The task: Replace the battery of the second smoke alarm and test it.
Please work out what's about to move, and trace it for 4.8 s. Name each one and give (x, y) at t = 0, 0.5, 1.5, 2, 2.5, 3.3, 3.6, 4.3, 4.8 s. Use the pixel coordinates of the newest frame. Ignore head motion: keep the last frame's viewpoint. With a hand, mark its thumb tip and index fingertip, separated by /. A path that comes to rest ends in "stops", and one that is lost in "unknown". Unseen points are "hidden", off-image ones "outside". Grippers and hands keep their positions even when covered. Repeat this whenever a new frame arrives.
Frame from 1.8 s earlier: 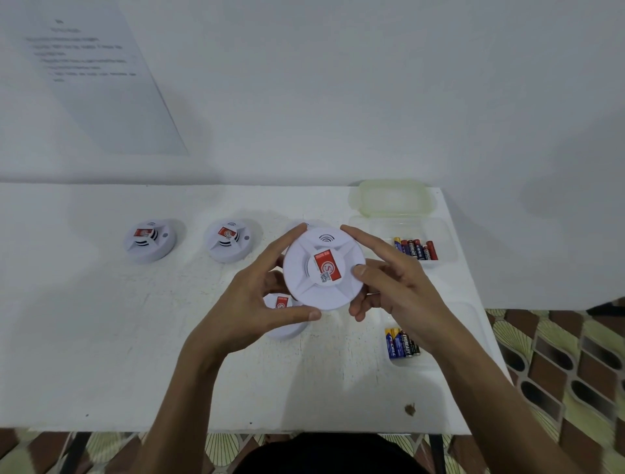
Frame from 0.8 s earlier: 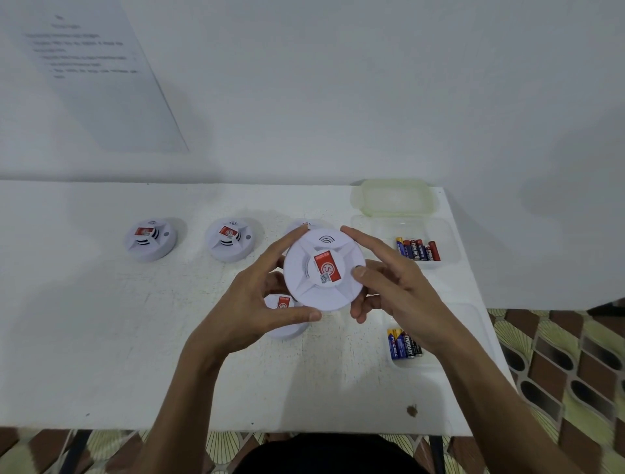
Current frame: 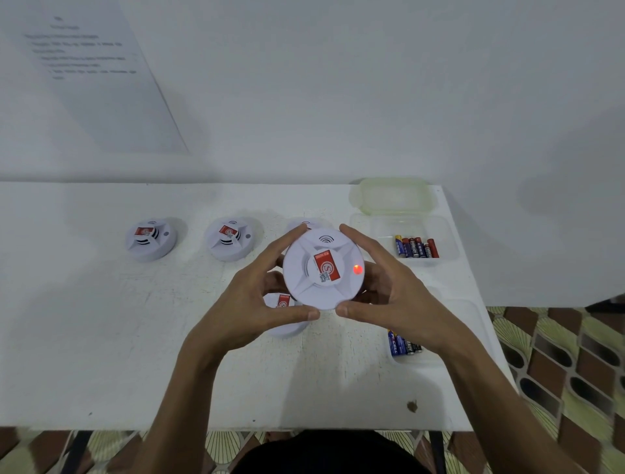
white round smoke alarm: (323, 269) (323, 274) (323, 278) (323, 276) (323, 278) (229, 281) (186, 296) (184, 309) (186, 308)
left hand: (318, 308)/(305, 229) (317, 313)/(305, 235) (320, 316)/(305, 237) (318, 315)/(305, 238) (318, 315)/(304, 238) (225, 318)/(213, 247) (183, 328)/(175, 270) (172, 332)/(172, 289) (217, 282)/(213, 246)
right hand: (336, 307)/(339, 228) (338, 314)/(341, 234) (335, 316)/(339, 237) (335, 316)/(340, 236) (333, 315)/(339, 238) (239, 318)/(246, 249) (187, 324)/(195, 270) (190, 334)/(202, 285) (244, 271)/(245, 245)

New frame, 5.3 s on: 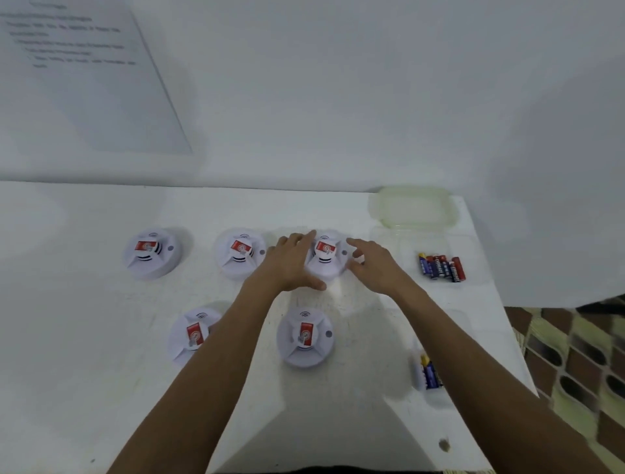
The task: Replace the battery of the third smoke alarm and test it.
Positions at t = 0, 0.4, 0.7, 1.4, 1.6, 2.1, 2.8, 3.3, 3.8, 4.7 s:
white round smoke alarm: (327, 254) (325, 253) (341, 252) (394, 282) (404, 285) (393, 286) (375, 281) (354, 277) (335, 279) (333, 280)
white alarm back plate: hidden hidden hidden (398, 283) (410, 285) (402, 286) (382, 282) (391, 271) (369, 267) (385, 303)
red and black battery: hidden hidden hidden hidden hidden hidden hidden (380, 314) (361, 307) (355, 305)
green battery: hidden hidden hidden hidden hidden hidden hidden (359, 292) (342, 289) (339, 289)
left hand: (326, 285)/(312, 230) (333, 281)/(320, 223) (353, 288)/(341, 213) (419, 329)/(394, 233) (425, 323)/(408, 241) (412, 315)/(398, 246) (390, 305)/(374, 242) (390, 313)/(360, 235) (368, 315)/(338, 246) (366, 307)/(328, 240)
right hand: (350, 261)/(348, 240) (347, 252)/(341, 238) (365, 247)/(360, 228) (404, 287)/(418, 253) (388, 309)/(428, 257) (383, 319)/(402, 242) (359, 307)/(389, 246) (411, 256)/(405, 240) (378, 262)/(378, 263) (372, 270)/(379, 270)

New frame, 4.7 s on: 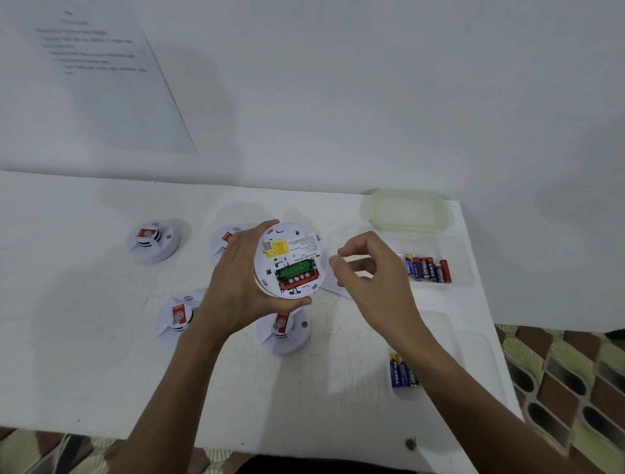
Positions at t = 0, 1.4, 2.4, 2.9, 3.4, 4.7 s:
white round smoke alarm: (291, 261) (332, 275) (371, 302) (375, 309) (376, 311) (403, 298)
red and black battery: (299, 280) (380, 291) (432, 369) stops
green battery: (295, 269) (348, 295) (403, 327) (404, 331) (406, 330) (454, 375)
left hand: (315, 285)/(291, 225) (357, 308)/(330, 244) (401, 340)/(377, 279) (405, 356)/(390, 268) (418, 341)/(397, 268) (426, 337)/(428, 266)
right hand: (334, 256)/(340, 257) (385, 286)/(394, 282) (434, 330)/(431, 333) (378, 319)/(366, 312) (380, 322)/(365, 319) (437, 352)/(432, 342)

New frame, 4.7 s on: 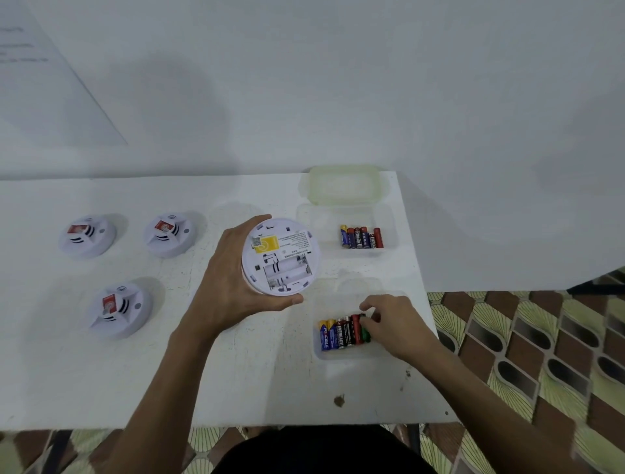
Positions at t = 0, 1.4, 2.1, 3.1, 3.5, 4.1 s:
white round smoke alarm: (280, 256) (263, 248) (250, 250) (243, 255) (245, 251) (249, 245)
blue and yellow battery: (345, 236) (343, 233) (267, 234) (245, 267) (245, 258) (250, 250)
blue battery with red end: (352, 237) (352, 237) (352, 237) (352, 237) (352, 237) (327, 240)
left hand: (308, 291)/(298, 222) (284, 280)/(259, 211) (278, 275)/(258, 205) (268, 286)/(241, 206) (273, 283)/(245, 207) (268, 274)/(243, 204)
right hand: (362, 313)/(360, 306) (344, 237)/(347, 228) (279, 240)/(272, 225) (268, 261)/(247, 260) (332, 198)/(310, 195) (327, 244)/(324, 240)

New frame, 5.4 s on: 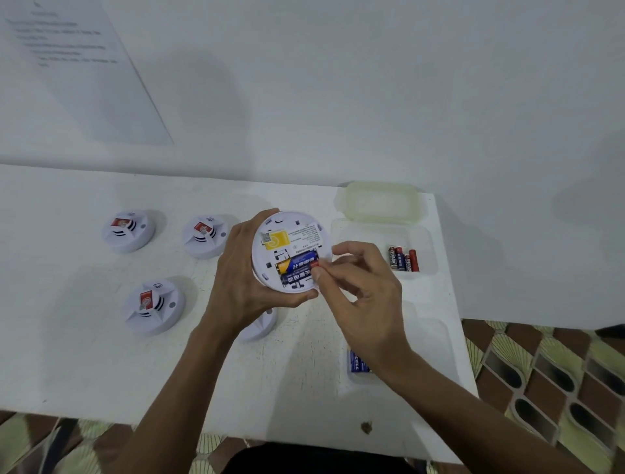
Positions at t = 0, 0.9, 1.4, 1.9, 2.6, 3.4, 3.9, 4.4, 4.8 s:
white round smoke alarm: (291, 252) (229, 258) (224, 259) (233, 258) (232, 255) (241, 250) (247, 249) (254, 257) (254, 268)
white alarm back plate: hidden (295, 265) (295, 266) (281, 247) (243, 253) (244, 247) hidden hidden hidden
blue and yellow battery: (297, 262) (235, 265) (229, 266) (238, 266) hidden hidden hidden hidden hidden
blue battery with red end: (301, 273) (225, 272) (213, 273) (223, 273) hidden hidden hidden hidden hidden
left hand: (306, 272)/(290, 213) (247, 283)/(224, 222) (239, 283)/(220, 225) (247, 284)/(229, 224) (245, 271)/(229, 214) (258, 270)/(242, 217) (263, 277)/(243, 208) (261, 288)/(246, 220) (253, 314)/(248, 227)
right hand: (321, 272)/(318, 262) (295, 271)/(299, 248) (293, 264)/(299, 260) (256, 250)/(277, 238) (223, 265)/(237, 236) (258, 236)/(250, 235) (257, 241)/(254, 227) (283, 255)/(273, 216) (287, 266)/(272, 229)

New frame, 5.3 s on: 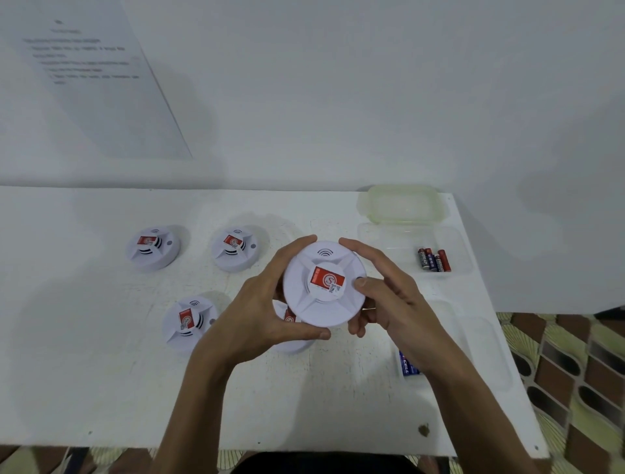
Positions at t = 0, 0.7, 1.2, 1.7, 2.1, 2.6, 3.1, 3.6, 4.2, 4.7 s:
white round smoke alarm: (325, 283) (328, 285) (327, 287) (317, 302) (313, 315) (319, 329) (323, 335) (321, 334) (320, 327) (319, 281)
left hand: (328, 325)/(312, 243) (333, 326)/(315, 243) (331, 332)/(316, 244) (315, 346)/(303, 259) (314, 362)/(300, 266) (320, 377)/(306, 277) (325, 385)/(310, 282) (323, 383)/(308, 282) (322, 375)/(307, 277) (319, 316)/(304, 243)
right hand: (358, 277)/(340, 244) (359, 279)/(343, 246) (342, 329)/(344, 246) (330, 348)/(331, 260) (324, 362)/(328, 271) (327, 375)/(334, 283) (331, 382)/(339, 289) (329, 381)/(337, 289) (329, 373)/(336, 283) (321, 323)/(332, 248)

